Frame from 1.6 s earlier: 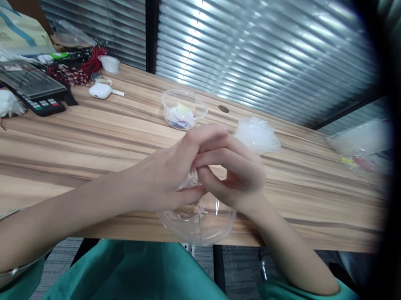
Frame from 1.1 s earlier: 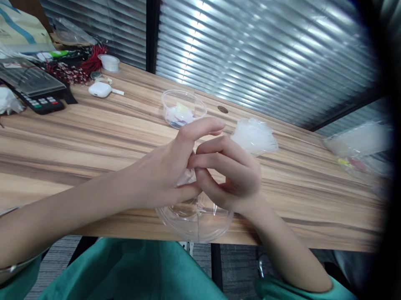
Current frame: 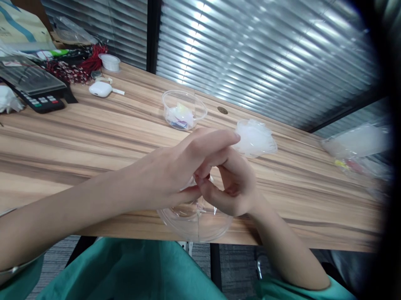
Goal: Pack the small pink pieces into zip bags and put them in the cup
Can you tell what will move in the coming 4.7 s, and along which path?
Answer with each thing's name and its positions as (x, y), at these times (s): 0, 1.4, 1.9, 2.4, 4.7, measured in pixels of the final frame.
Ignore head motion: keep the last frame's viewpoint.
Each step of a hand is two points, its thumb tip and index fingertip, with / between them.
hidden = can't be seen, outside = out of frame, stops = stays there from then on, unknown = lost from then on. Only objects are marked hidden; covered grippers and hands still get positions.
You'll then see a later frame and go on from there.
small pink pieces: (199, 209) hidden hidden hidden (198, 159)
left hand: (208, 186)/(252, 144) (186, 156)/(206, 144) (192, 161)/(210, 151) (191, 160)/(209, 154) (193, 159)/(209, 146)
right hand: (204, 183)/(205, 183) (185, 200)/(172, 210) (190, 224)/(188, 233) (187, 204)/(188, 215) (196, 162)/(191, 157)

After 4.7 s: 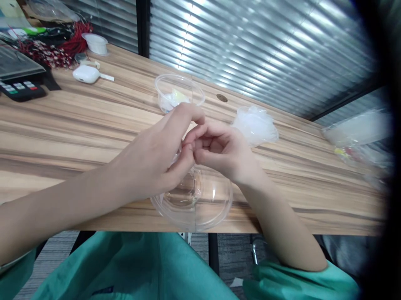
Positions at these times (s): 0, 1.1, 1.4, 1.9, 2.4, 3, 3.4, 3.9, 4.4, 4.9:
left hand: (188, 149)/(205, 134) (188, 163)/(221, 125) (182, 156)/(205, 126) (184, 155)/(205, 133) (184, 158)/(203, 136) (185, 156)/(203, 136) (190, 158)/(204, 136) (183, 156)/(202, 136) (186, 156)/(202, 134) (188, 159)/(204, 137)
right hand: (191, 152)/(186, 146) (189, 155)/(183, 156) (206, 168)/(207, 179) (211, 195)/(197, 207) (202, 204)/(187, 217) (196, 202)/(186, 219) (198, 205)/(186, 222) (197, 205)/(188, 223) (193, 209)/(186, 224) (192, 209)/(180, 224)

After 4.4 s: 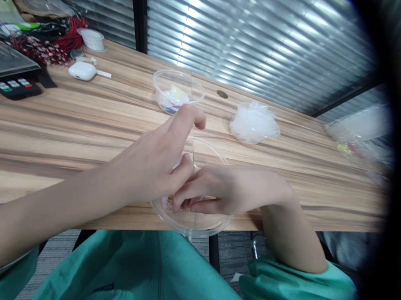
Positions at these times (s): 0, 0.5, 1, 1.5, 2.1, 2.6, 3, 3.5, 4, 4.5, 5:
zip bag with pink pieces: (165, 201) (164, 201) (165, 201) (165, 201) (165, 202) (170, 187) (174, 176) (179, 161) (181, 164) (188, 158) (179, 151)
small pink pieces: hidden hidden hidden hidden hidden hidden (194, 140) (186, 150) hidden hidden hidden
right hand: (193, 206)/(185, 221) (191, 206)/(179, 223) (197, 207)/(193, 221) (196, 213)/(196, 223) (200, 219)/(195, 224) (211, 163)/(231, 155) (194, 142)/(211, 138) (185, 151)/(192, 150) (176, 190)/(179, 163) (199, 140)/(188, 139) (196, 129)/(185, 127)

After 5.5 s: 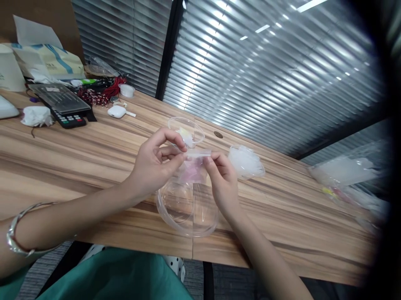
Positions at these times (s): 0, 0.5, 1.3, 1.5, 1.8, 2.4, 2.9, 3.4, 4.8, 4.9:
zip bag with pink pieces: (193, 167) (198, 175) (192, 183) (192, 183) (200, 176) (197, 179) (197, 180) (193, 182) (207, 152) (207, 153)
left hand: (188, 158)/(182, 148) (200, 167)/(198, 148) (198, 167)/(196, 152) (199, 167)/(197, 153) (199, 159)/(197, 156) (197, 161)/(196, 163) (199, 160)/(196, 166) (201, 165)/(191, 175) stops
right hand: (205, 158)/(204, 162) (206, 163)/(198, 168) (199, 164)/(198, 165) (199, 165)/(199, 165) (214, 160)/(215, 165) (202, 164)/(199, 165) (204, 162)/(199, 168) (201, 165)/(197, 173) (206, 163)/(203, 176) (206, 163)/(201, 176)

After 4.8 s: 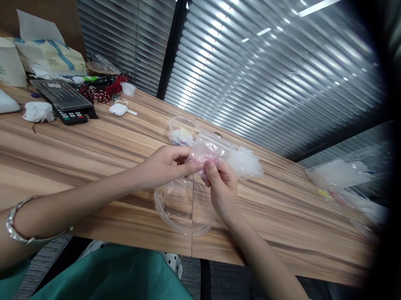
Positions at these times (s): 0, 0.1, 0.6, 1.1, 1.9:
zip bag with pink pieces: (208, 152) (208, 152) (211, 152) (196, 174) (194, 182)
left hand: (205, 166)/(191, 173) (204, 165)/(190, 173) (205, 166)/(194, 177) (206, 173)/(192, 184) (201, 182)/(194, 188)
right hand: (207, 163)/(203, 176) (207, 162)/(201, 175) (203, 167)/(199, 185) (187, 191)/(198, 211) (197, 193)/(200, 217)

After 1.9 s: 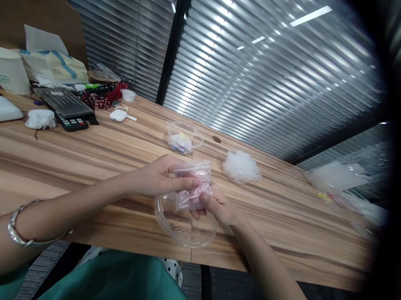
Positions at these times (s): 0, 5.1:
zip bag with pink pieces: (192, 186) (181, 137)
left hand: (199, 186)/(192, 192) (179, 142)/(183, 129)

